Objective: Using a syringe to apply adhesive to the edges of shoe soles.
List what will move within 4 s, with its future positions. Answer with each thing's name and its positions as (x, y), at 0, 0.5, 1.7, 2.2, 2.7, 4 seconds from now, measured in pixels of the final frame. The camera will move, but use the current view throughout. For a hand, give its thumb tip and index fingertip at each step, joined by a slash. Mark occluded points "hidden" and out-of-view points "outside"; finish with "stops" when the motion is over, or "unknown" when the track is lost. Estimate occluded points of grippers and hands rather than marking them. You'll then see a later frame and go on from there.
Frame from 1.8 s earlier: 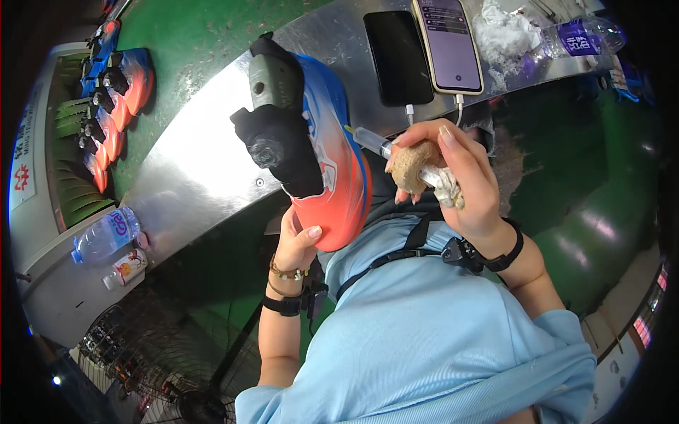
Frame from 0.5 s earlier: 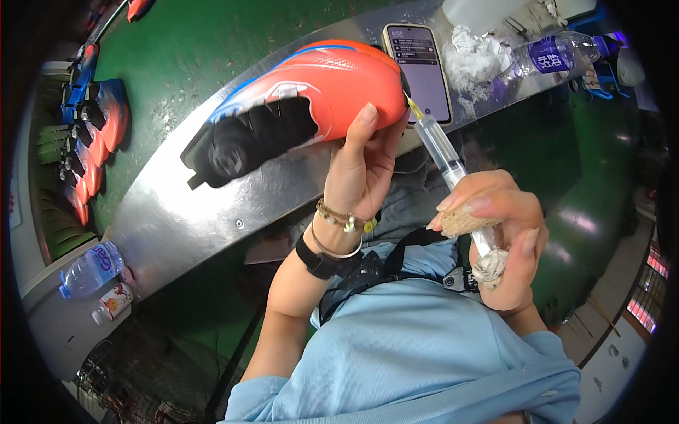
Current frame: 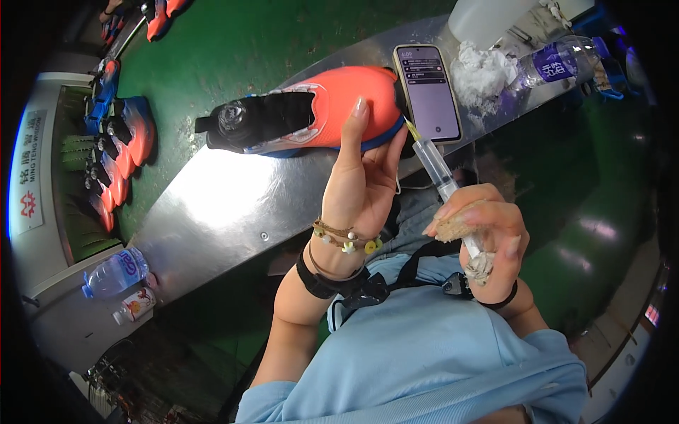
orange and blue sneaker: (308, 111) (139, 114) (146, 102) stops
orange and blue sneaker: hidden outside outside (276, 182) (267, 215) (296, 154)
glue syringe with tan pad: (451, 199) (534, 143) (537, 121) (531, 129) (528, 138) (435, 162)
left hand: (356, 107)/(373, 101) (159, 124)/(153, 118) outside (243, 261)/(254, 255) (197, 219)/(179, 190) (257, 116)/(236, 52)
right hand: (516, 237)/(468, 212) (565, 170)/(539, 143) (568, 143)/(542, 138) (553, 144)/(534, 124) (579, 155)/(543, 128) (533, 147)/(488, 176)

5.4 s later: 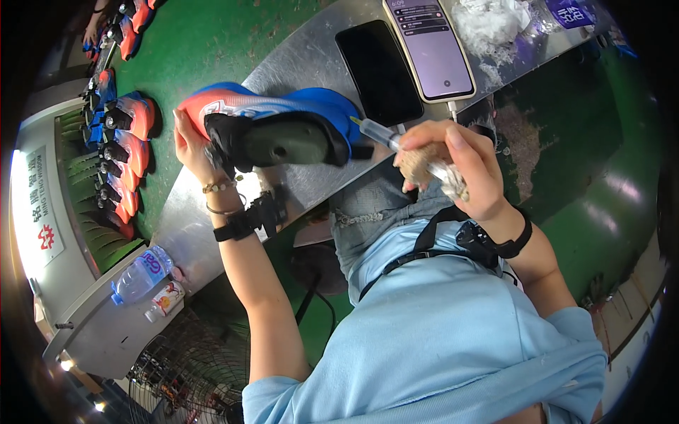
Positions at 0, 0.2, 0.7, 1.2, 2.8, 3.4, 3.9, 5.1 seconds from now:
orange and blue sneaker: (271, 127) (273, 131) (305, 164) (326, 169) (327, 47) (253, 27) (156, 98) (146, 111)
glue syringe with tan pad: (412, 154) (395, 145) (391, 146) (433, 176) (504, 135) (563, 121) (557, 86) (544, 58)
left hand: (178, 116)/(191, 107) (196, 153)/(209, 146) (293, 235)/(311, 225) (364, 230)/(368, 180) (392, 42)/(410, 41) (325, 39)/(342, 39) (176, 111)/(184, 119) (235, 200)/(214, 193)
right hand: (456, 132)/(406, 153) (437, 115)/(387, 133) (428, 110)/(379, 106) (485, 133)/(417, 129) (576, 170)/(511, 140) (606, 179)/(577, 121) (587, 101)/(560, 74) (534, 54)/(558, 51)

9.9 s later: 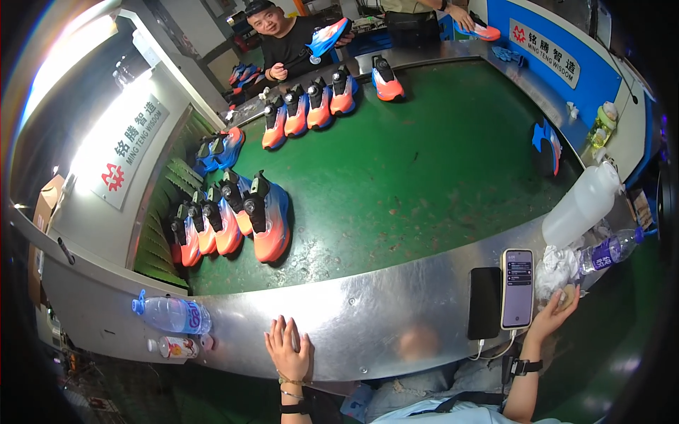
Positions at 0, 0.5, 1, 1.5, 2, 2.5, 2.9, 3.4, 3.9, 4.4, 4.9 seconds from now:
orange and blue sneaker: (267, 218) (267, 218) (264, 223) (360, 247) (357, 272) (361, 276) (362, 271) (258, 212) (266, 207) (264, 212) (264, 212)
left hand: (304, 338)/(291, 321) (278, 269)/(257, 253) (262, 207)/(246, 215) (323, 252)/(320, 248) (322, 262)/(320, 266) (329, 266)/(325, 261) (329, 261)/(328, 262) (257, 207)/(237, 209) (266, 251)/(253, 231) (330, 344)/(314, 322) (331, 343)/(317, 323)

